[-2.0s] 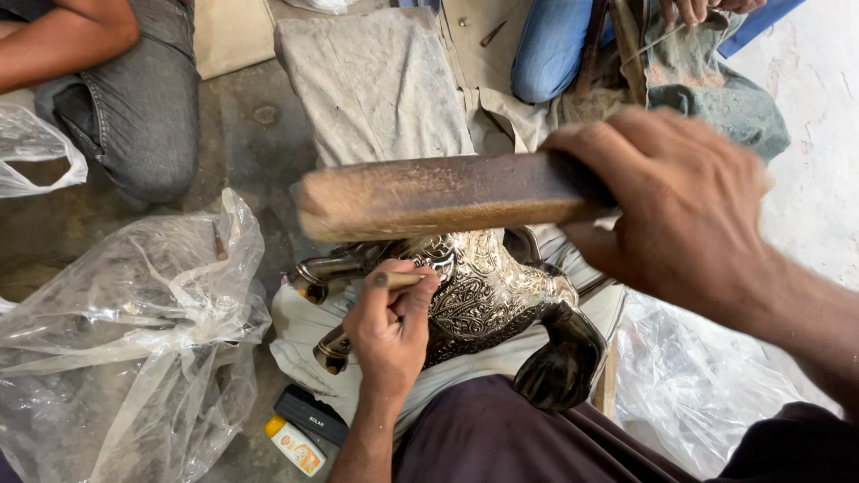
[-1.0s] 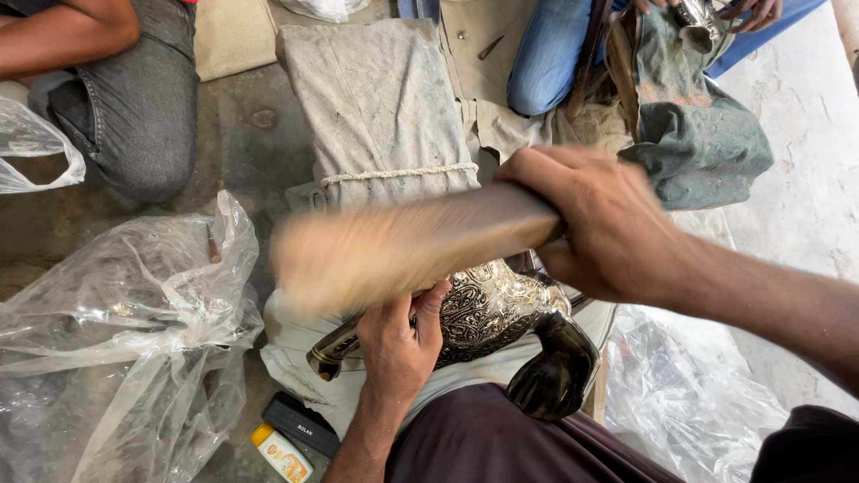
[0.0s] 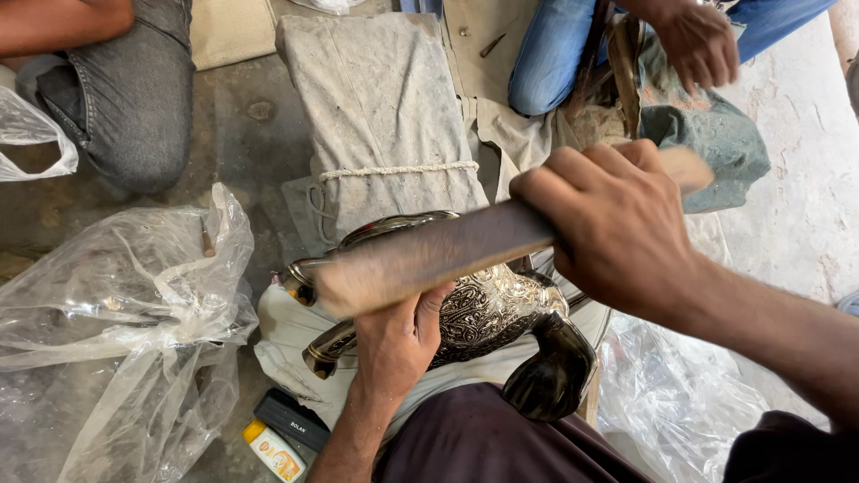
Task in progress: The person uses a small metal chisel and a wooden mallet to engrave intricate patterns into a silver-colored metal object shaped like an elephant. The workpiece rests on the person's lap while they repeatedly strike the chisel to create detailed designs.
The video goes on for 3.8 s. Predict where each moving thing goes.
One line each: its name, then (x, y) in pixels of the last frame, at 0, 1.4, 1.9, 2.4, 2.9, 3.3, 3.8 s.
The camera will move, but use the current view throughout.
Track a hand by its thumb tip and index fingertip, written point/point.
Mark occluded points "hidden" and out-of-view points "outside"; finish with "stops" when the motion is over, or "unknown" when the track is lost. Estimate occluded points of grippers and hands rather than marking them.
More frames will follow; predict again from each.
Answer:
long flat wooden mallet: (510, 228) (497, 234) (546, 240) (559, 255) (463, 207) (498, 229) (411, 257)
small metal chisel: hidden hidden (381, 333) (390, 296) (403, 287) hidden hidden
left hand: (450, 284)/(444, 268) (458, 289)/(451, 273) (408, 321)/(386, 316) (419, 300)/(400, 287) (429, 289)/(413, 281) (435, 292)/(425, 285) (434, 292)/(423, 294)
right hand: (563, 230)/(527, 193) (538, 217)/(538, 204) (574, 255)/(579, 219) (551, 330)/(563, 293) (545, 252)/(535, 174) (455, 203)/(423, 175) (508, 233)/(466, 193)

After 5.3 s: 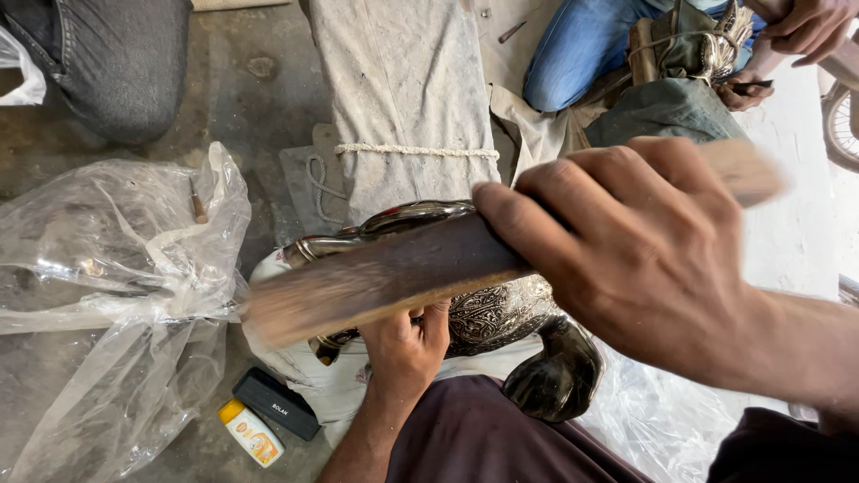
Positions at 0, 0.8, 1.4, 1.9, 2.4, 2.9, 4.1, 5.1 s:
long flat wooden mallet: (517, 239) (543, 236) (485, 265) (555, 238) (553, 240) (555, 249) (535, 316) (547, 272)
left hand: (448, 288)/(433, 280) (448, 291)/(436, 286) (445, 294)/(437, 288) (445, 290)/(433, 296) (443, 298)/(432, 299) (445, 294)/(431, 297) (475, 317)/(463, 293) (330, 335)/(305, 327)
right hand: (527, 218)/(499, 189) (529, 226)/(498, 202) (508, 221)/(496, 197) (502, 232)/(486, 197) (506, 237)/(512, 208) (502, 230)/(495, 189) (561, 289)/(552, 265) (554, 339)/(567, 313)

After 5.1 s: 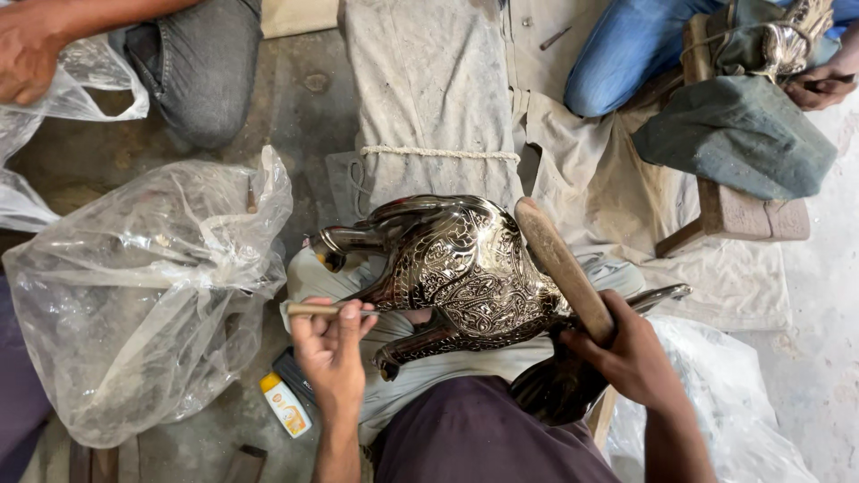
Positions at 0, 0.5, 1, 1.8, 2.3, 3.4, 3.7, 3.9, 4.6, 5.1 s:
long flat wooden mallet: (566, 272) (549, 267) (554, 257) (608, 201) (647, 193) (639, 229) (615, 248) (613, 258) (679, 290) (678, 306)
small metal chisel: (329, 310) (351, 280) (480, 175) (518, 192) (520, 197) (522, 207) (523, 215) (527, 221) (527, 234) (529, 246)
left hand: (349, 309)/(330, 301) (372, 280)/(361, 267) (493, 190)/(483, 166) (519, 219)/(516, 185) (517, 219)/(514, 191) (514, 229)/(518, 198) (503, 236)/(526, 206) (496, 233)/(529, 211) (500, 238)/(544, 220) (504, 238)/(549, 232)
right hand: (569, 339)/(587, 315) (550, 322)/(570, 294) (554, 317)/(572, 271) (640, 244)/(634, 199) (627, 256)/(645, 209) (616, 290)/(637, 254) (612, 303)/(632, 259) (619, 307)/(638, 261) (614, 324)/(632, 307) (625, 326)/(668, 307)

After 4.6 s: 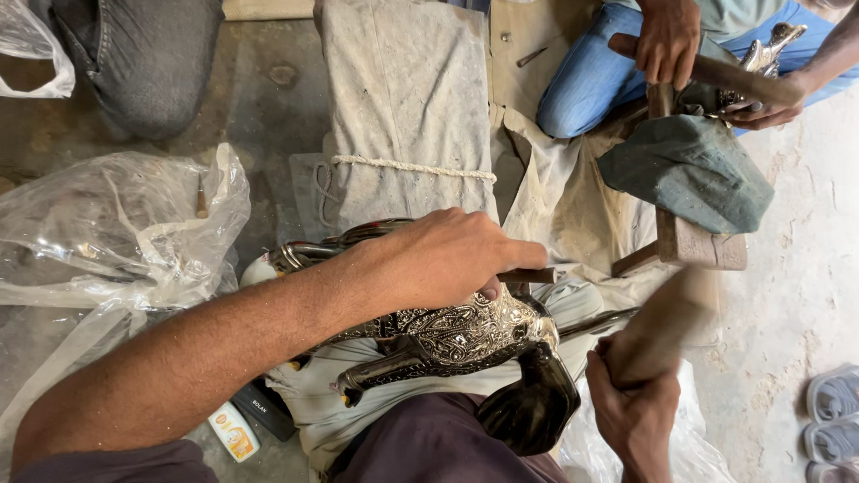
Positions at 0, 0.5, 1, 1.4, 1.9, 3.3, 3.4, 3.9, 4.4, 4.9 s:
long flat wooden mallet: (658, 333) (657, 351) (609, 339) (637, 357) (639, 374) (622, 210) (575, 184) (554, 124) (531, 103) (574, 107)
small metal chisel: (521, 276) (522, 290) (518, 296) (515, 299) (516, 307) (409, 201) (411, 202) (406, 204) stops
left hand: (491, 278)/(539, 262) (495, 279)/(544, 276) (492, 282)/(546, 285) (491, 289)/(543, 289) (495, 301)/(540, 299) (426, 213)/(409, 199) (428, 217)/(413, 202) (426, 218)/(405, 193) (424, 225)/(410, 203) (425, 221)/(416, 206)
right hand: (591, 361)/(610, 345) (603, 366)/(647, 351) (592, 369)/(624, 338) (591, 362)/(623, 344) (596, 367)/(636, 356) (589, 277)/(627, 240) (601, 237)/(618, 175) (555, 120)/(515, 94) (547, 113)/(505, 97) (551, 96)/(502, 105)

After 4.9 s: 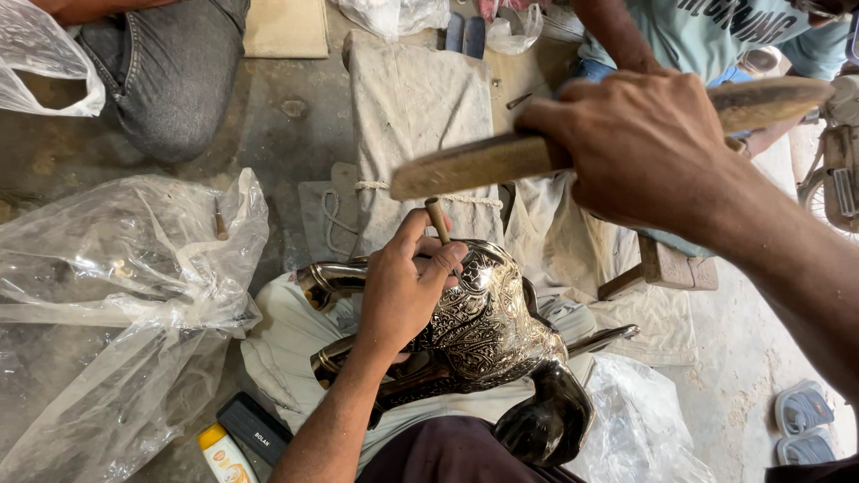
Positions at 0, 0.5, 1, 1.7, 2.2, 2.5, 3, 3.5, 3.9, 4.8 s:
long flat wooden mallet: (604, 138) (609, 145) (602, 157) (566, 178) (610, 221) (633, 198) (613, 201) (545, 241) (570, 233) (552, 228)
small metal chisel: (442, 229) (442, 236) (442, 240) (444, 244) (491, 235) (503, 235) (510, 248) (506, 254) (512, 247) (497, 246)
left hand: (464, 242)/(449, 228) (468, 249)/(445, 241) (464, 255)/(450, 247) (469, 260)/(448, 257) (494, 262)/(497, 223) (502, 260)/(500, 227) (505, 267)/(511, 238) (507, 267)/(519, 243) (510, 266)/(509, 242) (498, 267)/(496, 243)
right hand: (583, 128)/(536, 136) (589, 145)/(546, 131) (566, 149)/(545, 144) (575, 171)/(551, 151) (620, 274)/(639, 246) (587, 268)/(601, 255) (570, 266)/(582, 247) (570, 270)/(584, 249) (576, 273)/(588, 252) (575, 271)/(584, 246)

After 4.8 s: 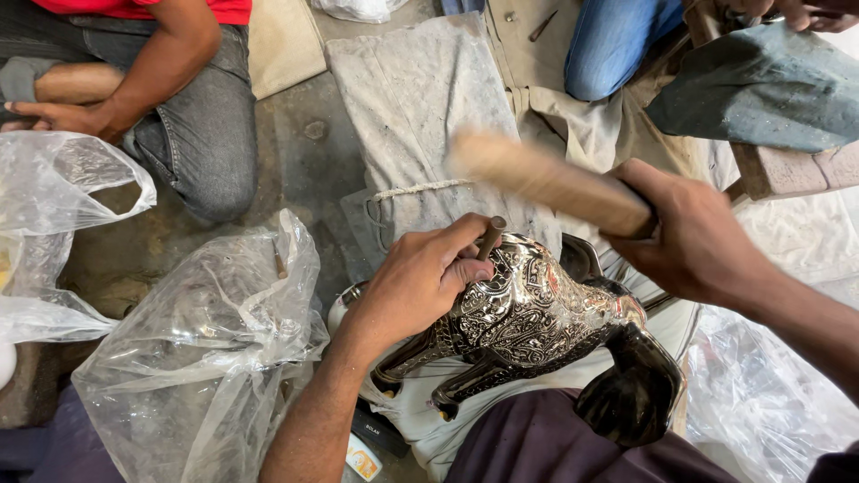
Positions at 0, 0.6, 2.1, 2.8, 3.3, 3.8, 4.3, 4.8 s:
long flat wooden mallet: (570, 190) (546, 194) (509, 169) (500, 183) (525, 207) (449, 189) (521, 214) (565, 220)
small metal chisel: (489, 243) (474, 242) (453, 255) (448, 263) (446, 269) (439, 270) (440, 278) (461, 282)
left hand: (494, 266)/(487, 239) (486, 267)/(475, 233) (470, 271)/(455, 252) (464, 277)/(451, 252) (464, 278)/(449, 270) (454, 279)/(442, 268) (459, 284)/(448, 279) (469, 303)/(465, 273)
right hand: (610, 234)/(614, 202) (609, 228)/(613, 213) (579, 215)/(585, 195) (572, 207)/(572, 192) (561, 200)/(566, 192) (538, 192)/(536, 183) (548, 204)/(548, 189) (621, 267)/(613, 222)

